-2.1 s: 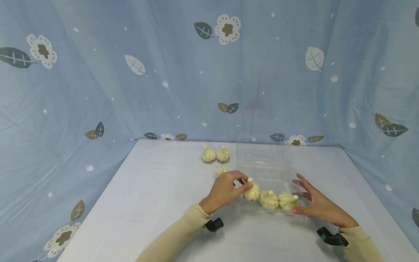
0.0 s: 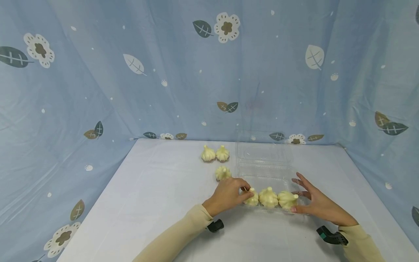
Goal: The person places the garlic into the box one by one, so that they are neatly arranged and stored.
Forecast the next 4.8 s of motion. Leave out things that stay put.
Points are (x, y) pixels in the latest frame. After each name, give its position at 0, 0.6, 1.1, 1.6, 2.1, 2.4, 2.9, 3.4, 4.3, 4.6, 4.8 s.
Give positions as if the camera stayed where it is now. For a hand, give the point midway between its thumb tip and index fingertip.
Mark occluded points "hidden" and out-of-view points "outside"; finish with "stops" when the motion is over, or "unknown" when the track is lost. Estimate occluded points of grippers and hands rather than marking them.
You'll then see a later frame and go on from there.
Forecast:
left hand: (251, 195) (252, 190) (233, 168) (219, 159) (217, 166) (220, 170) (223, 173) (223, 172) (222, 170) (220, 168) (220, 166)

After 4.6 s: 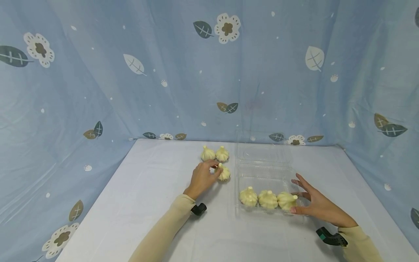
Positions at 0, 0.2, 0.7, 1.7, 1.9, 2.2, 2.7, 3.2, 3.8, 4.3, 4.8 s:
garlic bulb: (224, 173) (223, 172) (224, 169) (236, 162) (240, 161) (248, 158) (258, 154) (270, 151) (279, 153) (284, 164) (286, 172)
left hand: (220, 168) (220, 167) (220, 163) (233, 156) (237, 154) (245, 152) (256, 146) (269, 143) (279, 147) (286, 159) (289, 168)

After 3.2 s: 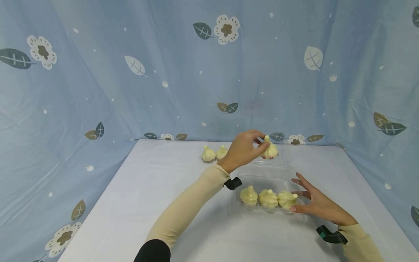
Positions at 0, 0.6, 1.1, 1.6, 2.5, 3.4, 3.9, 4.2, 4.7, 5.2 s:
garlic bulb: (270, 150) (279, 152) (284, 163) (286, 171) (285, 181) stops
left hand: (269, 142) (279, 146) (286, 158) (289, 168) (286, 179) (288, 180) (286, 167) (281, 157) (264, 142) (240, 133)

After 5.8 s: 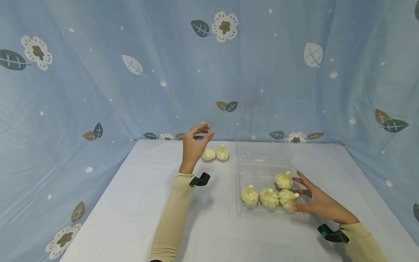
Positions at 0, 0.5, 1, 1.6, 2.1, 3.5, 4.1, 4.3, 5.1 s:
garlic bulb: (209, 154) (209, 154) (209, 154) (209, 153) (209, 153) (209, 147) (214, 144) (217, 143) (234, 148)
left hand: (210, 128) (200, 131) (201, 140) (204, 147) (204, 149) (204, 142) (210, 138) (212, 137) (230, 140)

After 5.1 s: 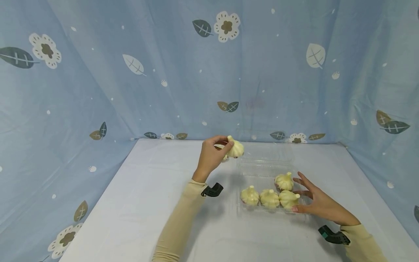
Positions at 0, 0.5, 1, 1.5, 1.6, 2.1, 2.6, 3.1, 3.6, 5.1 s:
garlic bulb: (236, 148) (246, 150) (254, 155) (261, 160) (262, 161) (267, 167) (269, 172) (270, 177) (271, 181) (268, 182)
left hand: (231, 141) (243, 143) (253, 148) (261, 154) (262, 155) (267, 161) (270, 167) (271, 173) stops

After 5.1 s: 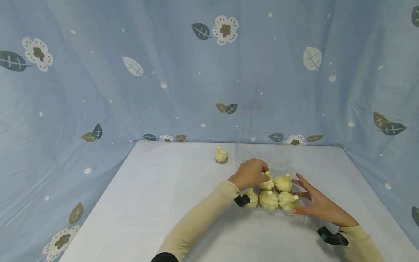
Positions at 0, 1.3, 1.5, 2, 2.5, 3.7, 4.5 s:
left hand: (270, 177) (252, 144) (246, 139) (230, 131) (219, 131) (216, 145) (218, 150)

